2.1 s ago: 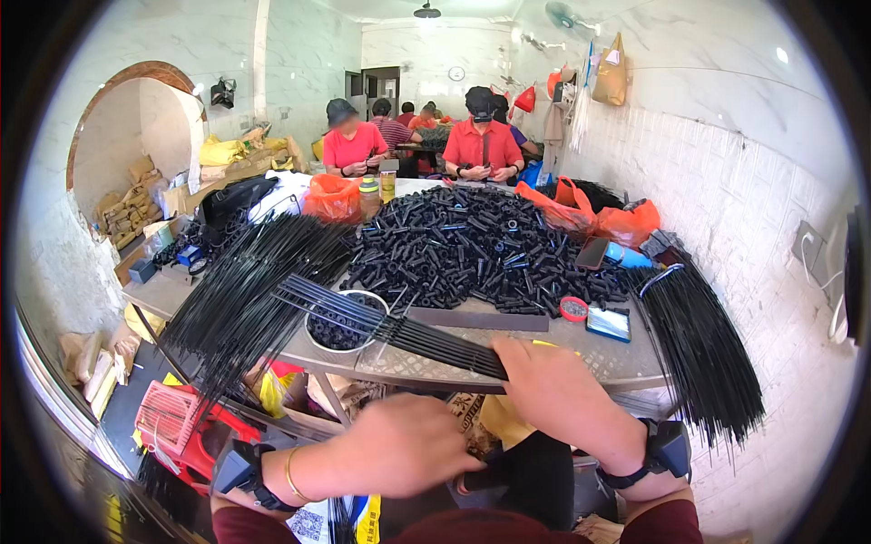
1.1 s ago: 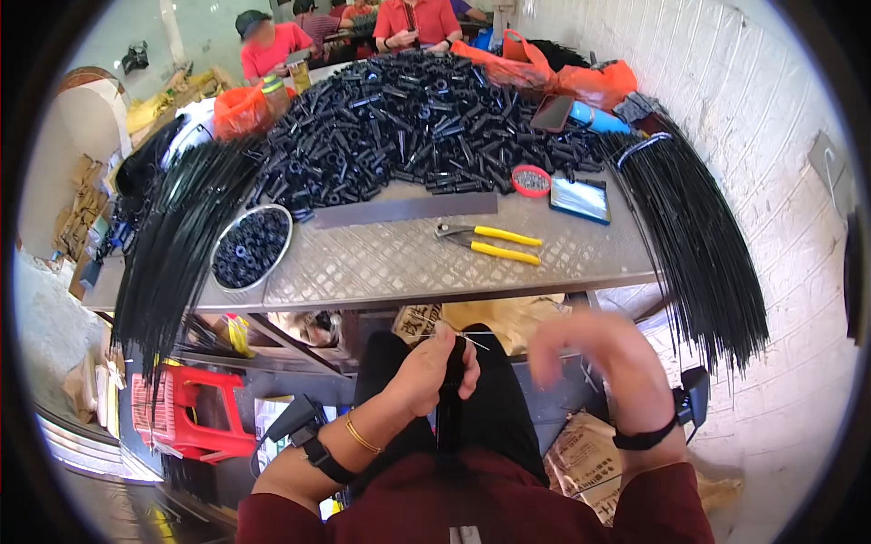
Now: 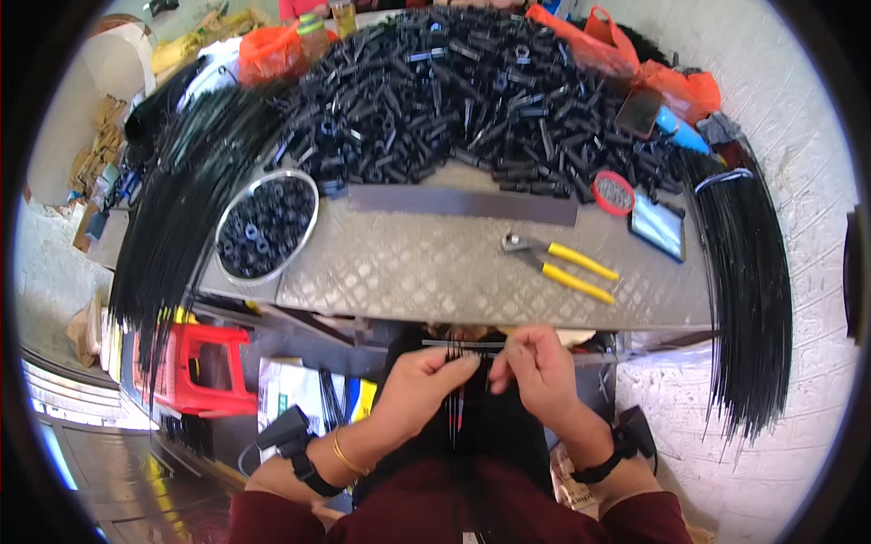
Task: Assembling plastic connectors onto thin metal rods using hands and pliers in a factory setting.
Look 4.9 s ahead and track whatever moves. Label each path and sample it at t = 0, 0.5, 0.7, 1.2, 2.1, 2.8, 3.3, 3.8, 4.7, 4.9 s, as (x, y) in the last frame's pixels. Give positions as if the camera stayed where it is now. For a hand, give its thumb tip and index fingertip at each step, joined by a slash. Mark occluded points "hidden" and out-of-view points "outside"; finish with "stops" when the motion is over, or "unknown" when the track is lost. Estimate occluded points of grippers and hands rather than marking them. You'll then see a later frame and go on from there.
bundle of thin black rods threaded with wire: (465, 397) (481, 420) (491, 417) (494, 408) (459, 413) (448, 413) (450, 411) (450, 412) (448, 404) (449, 403)
black plastic tube connector: hidden hidden hidden hidden (393, 317) (392, 331) (399, 343) (410, 345) (417, 347) (421, 349)
black plastic tube connector: hidden hidden hidden (355, 90) (356, 329) (359, 347) (358, 353) (375, 370) (372, 349) (376, 348)
left hand: (468, 363)/(480, 367) (464, 417)/(466, 393) (341, 129)/(338, 137) (366, 102)/(354, 93) (387, 315)/(381, 313) (393, 341)/(404, 334) (395, 362)/(407, 346) (421, 380)/(419, 331) (414, 372)/(412, 343) (420, 380)/(412, 353)
right hand: (512, 350)/(514, 344) (477, 407)/(460, 404) (483, 413)/(467, 414) (487, 397)/(472, 407) (446, 407)/(441, 412) (431, 399)/(429, 404) (431, 400)/(431, 406) (431, 401)/(430, 411) (432, 381)/(417, 378) (435, 385)/(419, 370)

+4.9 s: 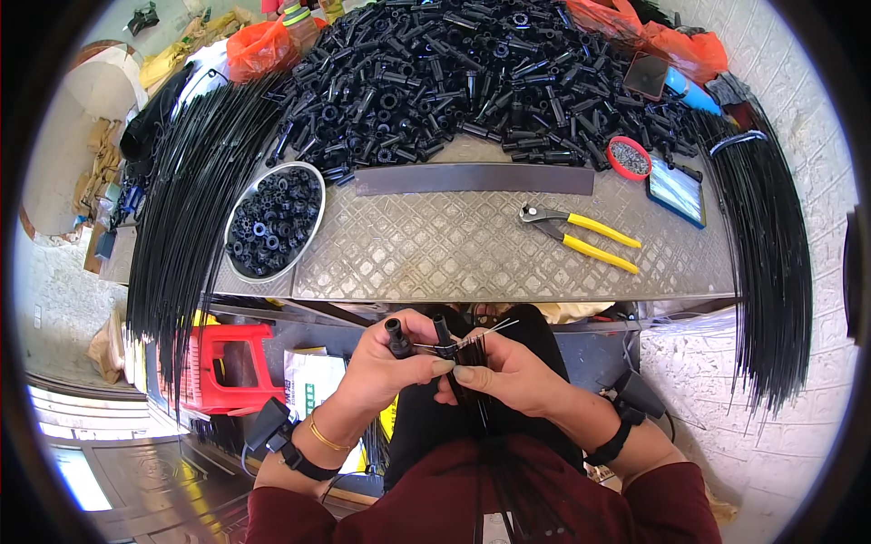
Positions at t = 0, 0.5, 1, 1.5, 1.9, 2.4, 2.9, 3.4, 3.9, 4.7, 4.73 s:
bundle of thin black rods threaded with wire: (475, 388) (478, 384) (469, 391) (466, 394) (467, 396) (463, 411) (471, 413) stops
black plastic tube connector: (444, 335) (453, 334) (431, 338) (438, 349) (438, 347) (416, 370) (423, 375) (442, 379) (441, 385) (451, 374) (450, 371)
black plastic tube connector: (397, 337) (415, 337) (398, 279) (415, 297) (414, 310) (393, 332) (396, 340) (414, 350) (416, 353) (425, 336) (428, 329)
left hand: (445, 366)/(434, 339) (450, 371)/(445, 328) (403, 276)/(426, 258) (420, 313)/(434, 289) (417, 326)/(436, 304) (420, 385)/(406, 337) (436, 399)/(417, 354) (444, 404)/(439, 355) (442, 404)/(442, 360) (459, 368)/(445, 297) (434, 367)/(422, 301)
right hand: (460, 370)/(443, 355) (469, 367)/(449, 353) (453, 375)/(432, 351) (451, 370)/(436, 355) (452, 369)/(438, 361) (436, 390)/(432, 381) (445, 391)/(443, 394) (458, 387)/(453, 393) (457, 390)/(452, 395) (462, 389)/(429, 360) (463, 387)/(431, 355)

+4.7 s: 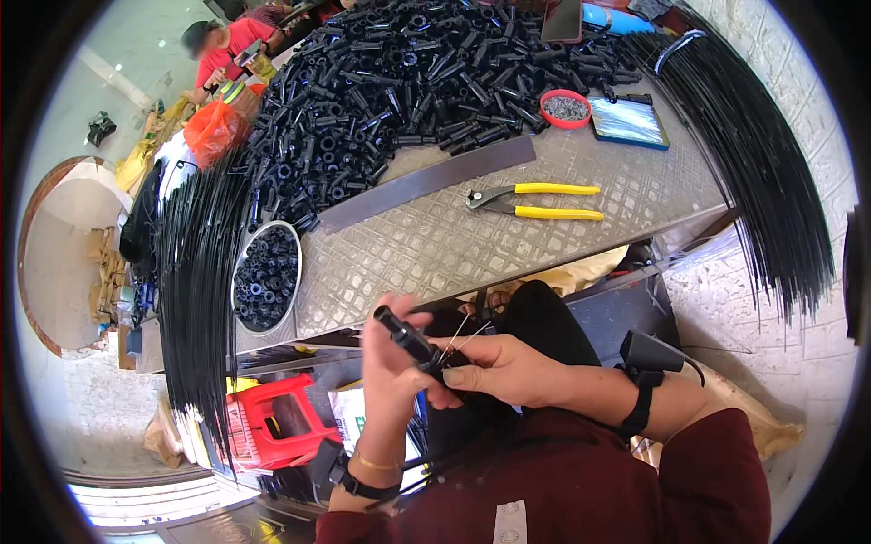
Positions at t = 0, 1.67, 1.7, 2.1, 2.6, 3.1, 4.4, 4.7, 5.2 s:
bundle of thin black rods threaded with wire: (470, 401) (408, 403) (408, 402) (393, 377) (387, 368) (352, 374) (369, 379) (372, 376) (379, 357)
black plastic tube connector: (403, 333) (369, 350) (368, 348) (372, 326) (367, 317) (345, 352) (378, 364) (382, 360) (391, 347)
left hand: (421, 366)/(396, 310) (410, 384)/(400, 350) (410, 379)/(397, 345) (407, 366)/(390, 340) (373, 356)/(393, 320) (404, 367)/(387, 360) (432, 371)/(402, 362) (426, 367)/(406, 361) (443, 355)/(426, 348)
right hand: (446, 378)/(416, 356) (420, 383)/(429, 384) (420, 382)/(431, 382) (417, 376)/(434, 368) (408, 364)/(428, 355) (397, 383)/(412, 373) (430, 378)/(404, 342) (426, 370)/(429, 360) (434, 354)/(417, 338)

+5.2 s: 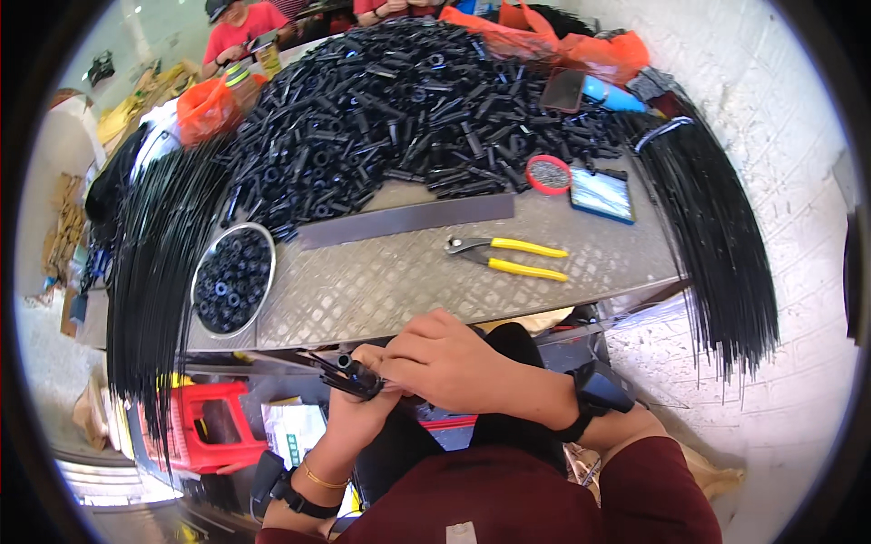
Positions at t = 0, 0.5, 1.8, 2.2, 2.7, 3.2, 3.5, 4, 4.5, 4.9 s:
bundle of thin black rods threaded with wire: (346, 379) (349, 373) (361, 391) (382, 427) (371, 412) (381, 412) (378, 397) (386, 401) (387, 402) (343, 361)
black plastic tube connector: (357, 371) (362, 369) (373, 381) (397, 417) (386, 403) (398, 404) (395, 392) (401, 395) (403, 399) (350, 350)
yellow-handled pliers: (505, 256) (496, 254) (461, 361) (495, 413) (486, 413) (485, 430) (477, 411) (485, 415) (485, 414) (478, 347)
left hand: (405, 386)/(390, 377) (410, 392)/(390, 374) (435, 413)/(393, 387) (443, 452)/(417, 406) (444, 431)/(425, 397) (442, 451)/(433, 393) (445, 433)/(427, 394) (448, 437)/(431, 405) (445, 439)/(430, 406) (341, 388)/(399, 328)
right hand: (401, 384)/(388, 366) (497, 279)/(508, 255) (504, 357)/(495, 346) (515, 430)/(511, 430) (524, 434)/(481, 410) (506, 437)/(497, 451) (512, 440)/(481, 399) (507, 423)/(505, 431) (498, 425)/(494, 435) (506, 367)/(495, 346)

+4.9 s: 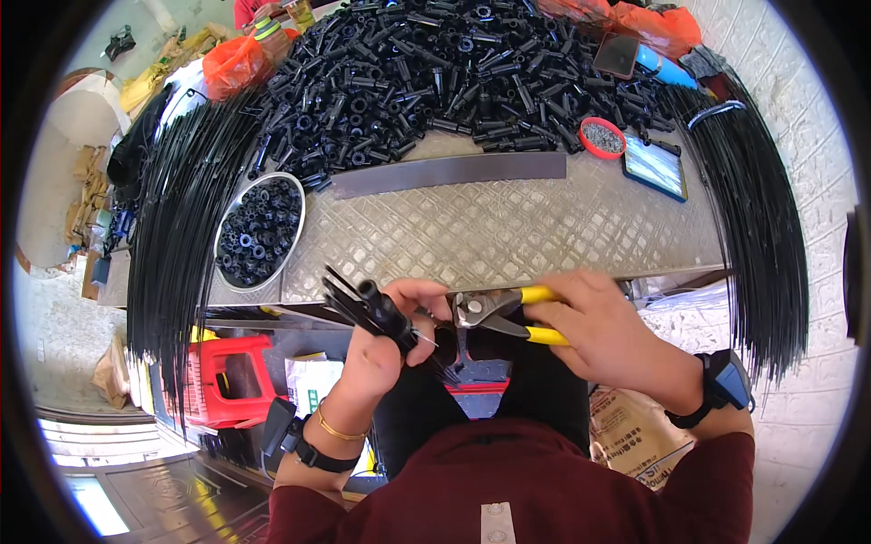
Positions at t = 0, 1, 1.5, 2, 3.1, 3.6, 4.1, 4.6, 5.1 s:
bundle of thin black rods threaded with wire: (374, 321) (376, 354) (356, 371) (355, 355) (367, 336) (360, 314) (357, 284) (326, 271) (330, 269)
black plastic tube connector: (382, 309) (390, 345) (377, 369) (376, 351) (393, 334) (380, 307) (371, 278) (344, 272) (346, 267)
yellow-handled pliers: (523, 314) (506, 382) (497, 392) (483, 373) (486, 383) (486, 332) (496, 266) (595, 123) (619, 101)
left hand: (371, 353)/(438, 287) (452, 393)/(448, 326) (449, 415)/(439, 363) (447, 398)/(436, 351) (382, 366)/(449, 346) (377, 338)/(437, 317) (358, 282)/(412, 270) (337, 275)/(387, 263) (338, 279)/(391, 264)
right hand: (549, 339)/(540, 315) (513, 396)/(509, 407) (531, 434)/(494, 386) (533, 414)/(492, 366) (503, 392)/(500, 405) (535, 349)/(528, 336) (540, 275)/(539, 266) (605, 146)/(608, 135) (606, 119)/(611, 128)

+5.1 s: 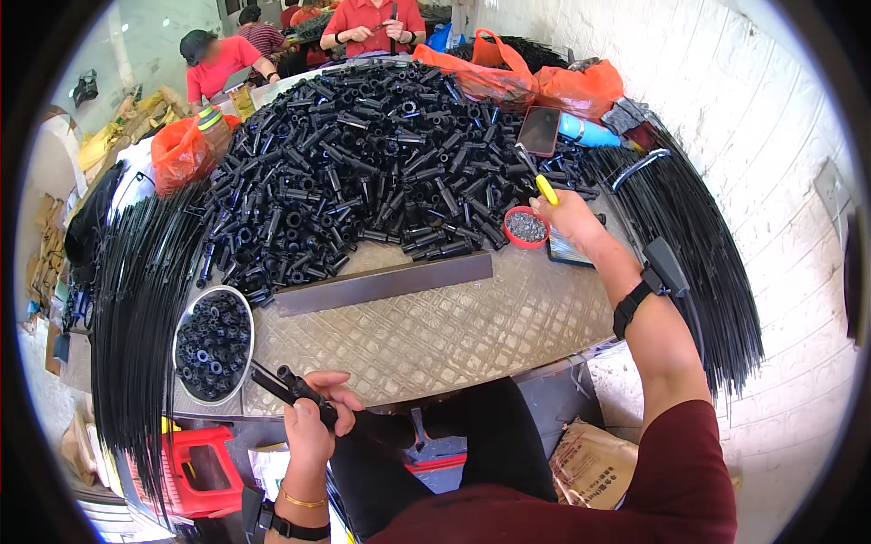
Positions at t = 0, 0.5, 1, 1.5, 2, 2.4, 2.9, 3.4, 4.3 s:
bundle of thin black rods threaded with wire: (286, 390) (370, 414) (366, 452) (355, 451) (354, 445) (362, 447) (364, 451) (363, 452) (339, 468)
black plastic tube connector: (299, 388) (387, 408) (384, 450) (373, 447) (372, 436) (378, 437) (378, 438) (379, 439) (351, 459)
yellow-handled pliers: (542, 182) (447, 323) (431, 387) (445, 402) (422, 392) (418, 396) (417, 395) (416, 396) (455, 442)
left hand: (295, 402)/(339, 379) (399, 441)/(427, 383) (389, 486)/(436, 427) (380, 484)/(419, 418) (366, 471)/(394, 401) (380, 472)/(400, 399) (386, 472)/(398, 398) (393, 469)/(395, 398) (419, 497)/(387, 437)
right hand: (530, 203)/(535, 210) (448, 365)/(453, 349) (423, 422)/(425, 411) (426, 426)/(426, 417) (415, 443)/(412, 448) (412, 441)/(413, 450) (407, 444)/(409, 448) (406, 444)/(409, 451) (493, 451)/(489, 439)

